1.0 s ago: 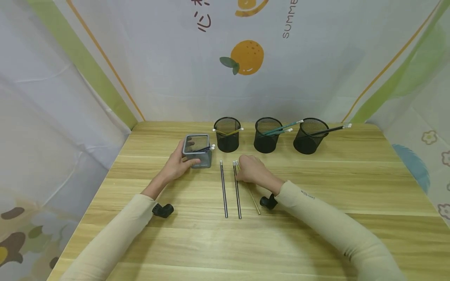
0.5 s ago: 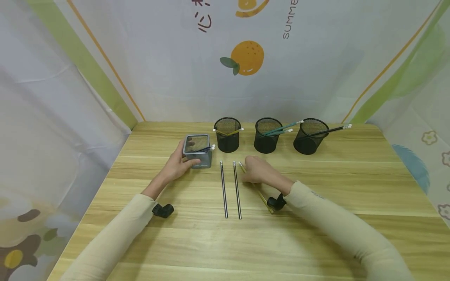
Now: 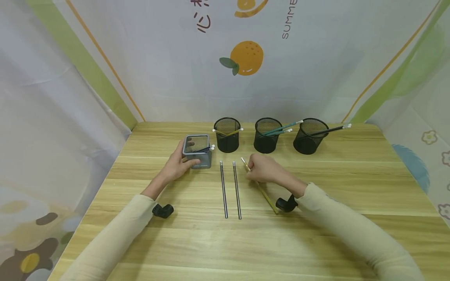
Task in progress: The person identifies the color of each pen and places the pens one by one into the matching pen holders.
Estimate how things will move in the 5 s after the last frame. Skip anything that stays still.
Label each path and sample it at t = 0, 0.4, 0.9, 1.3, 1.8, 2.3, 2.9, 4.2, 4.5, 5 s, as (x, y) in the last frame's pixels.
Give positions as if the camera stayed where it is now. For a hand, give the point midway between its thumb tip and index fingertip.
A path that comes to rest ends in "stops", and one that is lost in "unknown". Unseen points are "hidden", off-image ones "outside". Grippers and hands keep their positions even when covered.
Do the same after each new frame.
yellow pencil: (259, 187) (262, 176) (265, 156) (268, 134) (269, 99) (261, 105) (254, 113) (232, 133) stops
right hand: (250, 174) (251, 163) (257, 143) (265, 120) (272, 91) (265, 98) (259, 104) (256, 114) (258, 121) (253, 138)

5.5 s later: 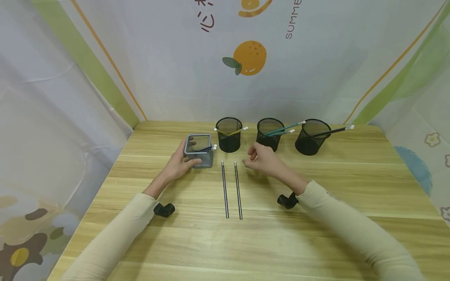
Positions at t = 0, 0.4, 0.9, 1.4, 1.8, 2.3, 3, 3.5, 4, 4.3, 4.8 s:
black pencil: (238, 190) (238, 190) (242, 191) (243, 191) (246, 191) (252, 188) (265, 184) (269, 181) (275, 174) (283, 166) (307, 144)
right hand: (243, 158) (236, 174) (238, 179) (238, 181) (239, 181) (244, 179) (257, 173) (263, 170) (270, 164) (280, 157) (306, 137)

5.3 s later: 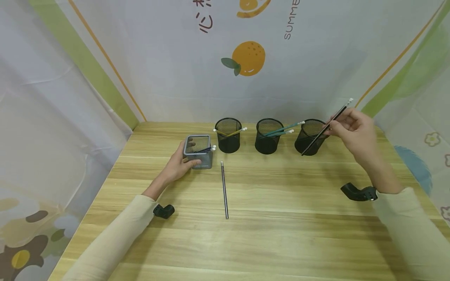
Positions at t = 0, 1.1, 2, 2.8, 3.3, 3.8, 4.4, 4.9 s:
black pencil: (327, 126) (345, 118) (338, 124) (341, 125) (328, 133) stops
right hand: (328, 123) (348, 114) (341, 121) (348, 121) (347, 119) (333, 125) (296, 145) (274, 160)

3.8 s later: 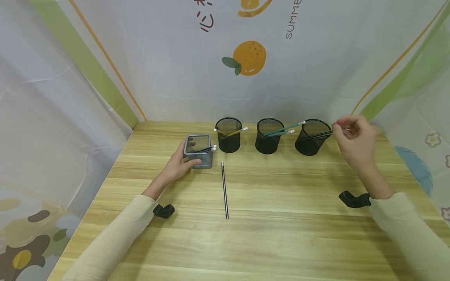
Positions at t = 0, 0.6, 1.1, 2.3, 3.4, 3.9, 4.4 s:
dark blue pencil: (225, 190) (225, 190) (225, 190) (225, 190) (228, 190) (236, 188) (247, 182)
right hand: (334, 125) (297, 145) (275, 160) (238, 167) (224, 185) (231, 183) (241, 178)

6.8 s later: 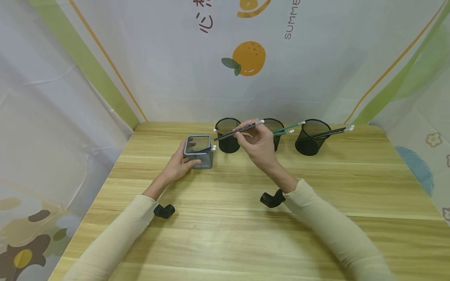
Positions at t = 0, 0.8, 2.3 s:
dark blue pencil: (238, 130) (228, 136) (204, 148)
right hand: (233, 132) (224, 138) unknown

